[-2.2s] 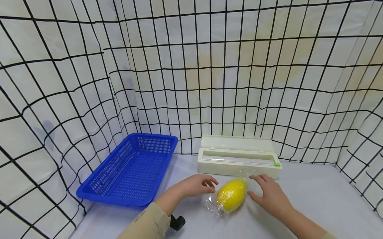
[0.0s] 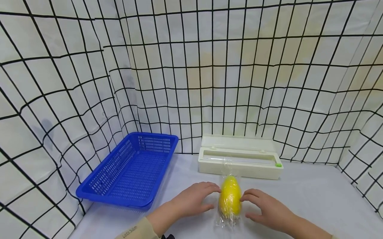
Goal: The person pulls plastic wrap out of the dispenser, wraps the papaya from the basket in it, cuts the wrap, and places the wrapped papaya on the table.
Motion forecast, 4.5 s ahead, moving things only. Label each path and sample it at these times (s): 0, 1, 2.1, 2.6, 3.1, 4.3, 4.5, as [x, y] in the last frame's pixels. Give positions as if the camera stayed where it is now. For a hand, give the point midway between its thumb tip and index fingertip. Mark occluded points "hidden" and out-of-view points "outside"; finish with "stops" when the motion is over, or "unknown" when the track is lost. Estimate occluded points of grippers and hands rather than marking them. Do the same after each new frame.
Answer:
left hand: [211, 199] [214, 214] [216, 212] [218, 208] [218, 205] [220, 200] [219, 198]
right hand: [234, 208] [229, 215] [223, 214] [221, 209] [225, 207] [229, 204] [229, 203]

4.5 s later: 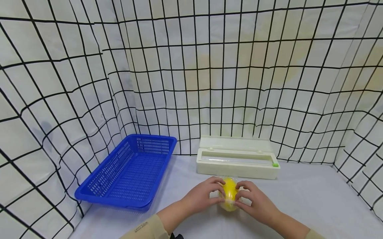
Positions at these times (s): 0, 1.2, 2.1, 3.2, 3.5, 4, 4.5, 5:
left hand: [218, 197] [220, 191] [219, 192] [207, 187] [210, 186] [207, 181] stops
right hand: [227, 203] [226, 195] [224, 195] [227, 188] [228, 189] [228, 190] [229, 194] [234, 184]

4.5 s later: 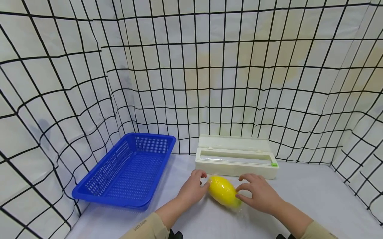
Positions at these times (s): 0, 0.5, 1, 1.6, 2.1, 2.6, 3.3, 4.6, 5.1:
left hand: [202, 179] [203, 181] [210, 183] [215, 183] [217, 183] [218, 185] [219, 184] [218, 182] [218, 204]
right hand: [228, 194] [233, 183] [230, 184] [227, 188] [226, 188] [235, 194] [237, 214] [239, 214] [237, 217]

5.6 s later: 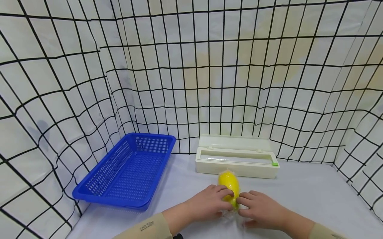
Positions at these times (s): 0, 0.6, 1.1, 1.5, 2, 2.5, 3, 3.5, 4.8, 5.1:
left hand: [220, 212] [221, 210] [220, 197] [220, 195] [223, 192] [222, 185] [220, 184] [220, 185] [207, 173] [209, 178]
right hand: [232, 220] [227, 206] [224, 196] [221, 192] [219, 190] [222, 183] [223, 184] [222, 185] [227, 192] [232, 189]

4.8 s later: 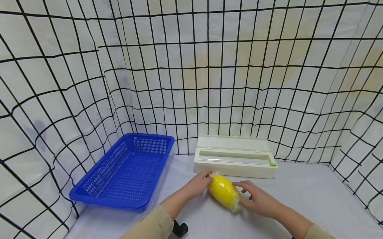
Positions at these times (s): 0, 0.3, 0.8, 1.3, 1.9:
left hand: [205, 174] [207, 178] [207, 179] [209, 183] [205, 181]

